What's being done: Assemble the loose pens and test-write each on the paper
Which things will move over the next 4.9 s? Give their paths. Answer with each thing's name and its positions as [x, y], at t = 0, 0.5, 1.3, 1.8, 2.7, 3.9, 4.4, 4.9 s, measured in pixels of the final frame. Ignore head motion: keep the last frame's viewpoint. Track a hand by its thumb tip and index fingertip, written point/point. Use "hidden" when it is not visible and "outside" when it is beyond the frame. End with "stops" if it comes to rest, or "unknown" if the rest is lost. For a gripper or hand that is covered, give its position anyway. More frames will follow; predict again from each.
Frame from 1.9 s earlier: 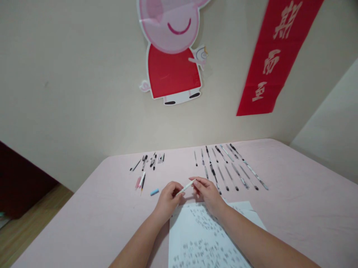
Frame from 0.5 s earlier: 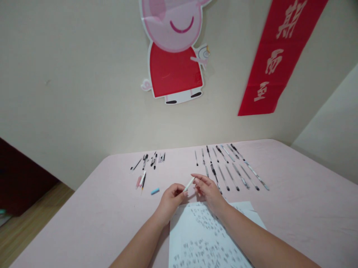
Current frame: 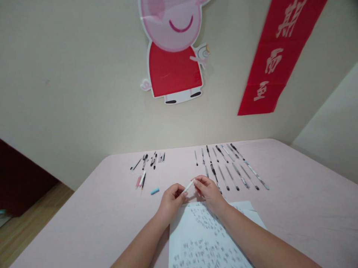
white pen: [187, 187] [186, 186] [184, 185] [185, 185] [188, 187] [185, 199] [205, 185] [209, 182]
left hand: [187, 193]/[186, 195] [185, 192]/[183, 194] [186, 190]/[182, 192] [187, 191]/[183, 193] [185, 190]/[190, 193] [188, 189]/[189, 189] [185, 206]/[191, 200] [185, 213]/[193, 203]
right hand: [193, 180]/[193, 183] [193, 181]/[190, 178] [194, 182]/[191, 179] [193, 184]/[189, 178] [192, 181]/[189, 183] [192, 191]/[184, 182] [194, 182]/[192, 182] [191, 182]/[191, 187]

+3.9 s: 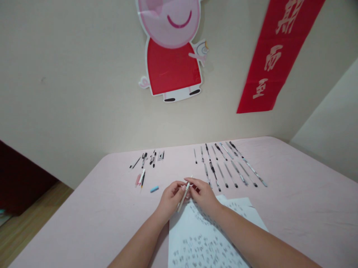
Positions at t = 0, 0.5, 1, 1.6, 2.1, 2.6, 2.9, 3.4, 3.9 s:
white pen: [184, 197] [204, 182] [208, 180] [218, 216] [216, 216] [216, 217] [216, 216] [216, 217] [218, 212]
left hand: [187, 186]/[188, 187] [185, 203]/[190, 197] [184, 210]/[192, 200] [184, 209]/[191, 201] stops
right hand: [191, 188]/[183, 180] [193, 179]/[191, 180] [190, 180]/[190, 185] [205, 221]/[203, 224] [206, 225]/[203, 228] [208, 226]/[204, 229] [208, 226]/[205, 228] [209, 227]/[206, 230] [207, 219]/[203, 220]

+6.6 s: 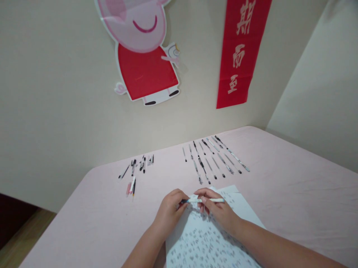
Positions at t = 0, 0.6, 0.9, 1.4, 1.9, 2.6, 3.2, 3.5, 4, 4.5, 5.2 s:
white pen: [206, 200] [204, 200] [192, 196] [192, 179] [190, 175] stops
light blue pen cap: [185, 201] [185, 200] [177, 194] [188, 171] [189, 165] stops
black ink refill: [153, 159] [153, 159] [153, 159] [153, 159] [153, 159] [153, 159] [153, 159] [153, 159] [153, 159] [153, 156] [159, 166]
clear pen barrel: [151, 160] [151, 160] [151, 160] [151, 160] [151, 160] [151, 160] [151, 160] [151, 160] [151, 160] [153, 163] [157, 167]
left hand: [186, 204]/[190, 204] [185, 203]/[190, 203] [179, 197]/[181, 194] [172, 193]/[172, 187] [172, 194]/[175, 191] [172, 195]/[174, 192] [172, 195]/[174, 192] [172, 195]/[175, 192] [172, 193]/[175, 191] [157, 163]/[155, 157] [162, 171]/[163, 166]
right hand: [200, 197]/[194, 196] [200, 197]/[194, 197] [199, 199]/[194, 200] [196, 190]/[189, 185] [195, 192]/[190, 190] [196, 189]/[192, 188] [182, 207]/[176, 206] [182, 207]/[174, 207] [182, 202]/[173, 201] stops

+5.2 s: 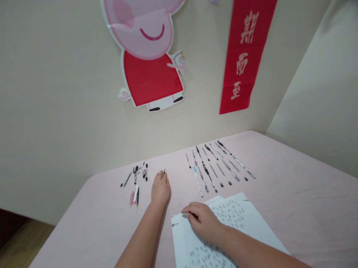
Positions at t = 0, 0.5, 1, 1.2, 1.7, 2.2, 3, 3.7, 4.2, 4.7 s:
black ink refill: [163, 173] [174, 190] [173, 191] [171, 197] stops
clear pen barrel: [161, 175] [172, 191] [170, 193] [168, 197] stops
left hand: [166, 179]/[167, 173] [169, 197]/[175, 186] [169, 194]/[169, 183] [168, 192]/[169, 183] [164, 193]/[167, 184] [158, 189]/[155, 180] [164, 194]/[165, 187] [168, 190]/[167, 184] [165, 187]/[166, 183] unknown
right hand: [189, 215]/[180, 215] [188, 215]/[180, 216] [189, 216]/[180, 216] [189, 216]/[180, 217] [190, 218]/[181, 219] [189, 218]/[181, 219] [187, 213]/[178, 214] [169, 191]/[165, 189] [170, 191]/[167, 191] [172, 188]/[171, 187]

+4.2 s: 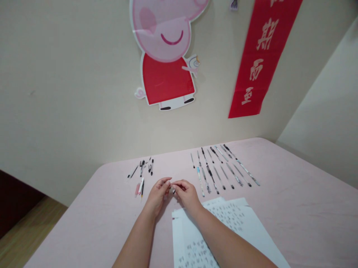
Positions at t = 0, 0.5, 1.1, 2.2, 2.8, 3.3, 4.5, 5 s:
right hand: [174, 185]/[171, 185] [176, 183]/[175, 182] [175, 186]/[174, 186] [178, 181]/[174, 181] [179, 181]/[174, 182] [176, 187]/[169, 183] [175, 183]/[171, 183] [178, 181]/[174, 178]

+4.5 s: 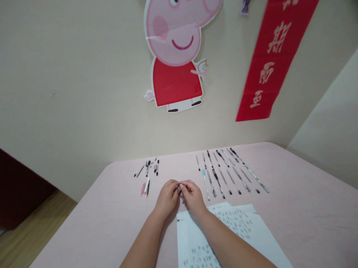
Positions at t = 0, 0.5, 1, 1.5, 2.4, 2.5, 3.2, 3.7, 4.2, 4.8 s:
black ink refill: [180, 192] [180, 192] [183, 187] [182, 184] [188, 175] [187, 176] [177, 181] [164, 178] [156, 177] [160, 176]
left hand: [178, 189]/[184, 187] [178, 190]/[182, 186] [178, 194]/[183, 190] [176, 191]/[179, 185] [173, 186]/[176, 183] [173, 187]/[176, 184] [172, 188]/[177, 186] [165, 182]/[169, 180] [160, 179]/[161, 177] [159, 179]/[164, 180]
right hand: [181, 185]/[177, 185] [184, 183]/[179, 180] [189, 180]/[185, 178] [189, 181]/[184, 179] [189, 183]/[186, 173] unknown

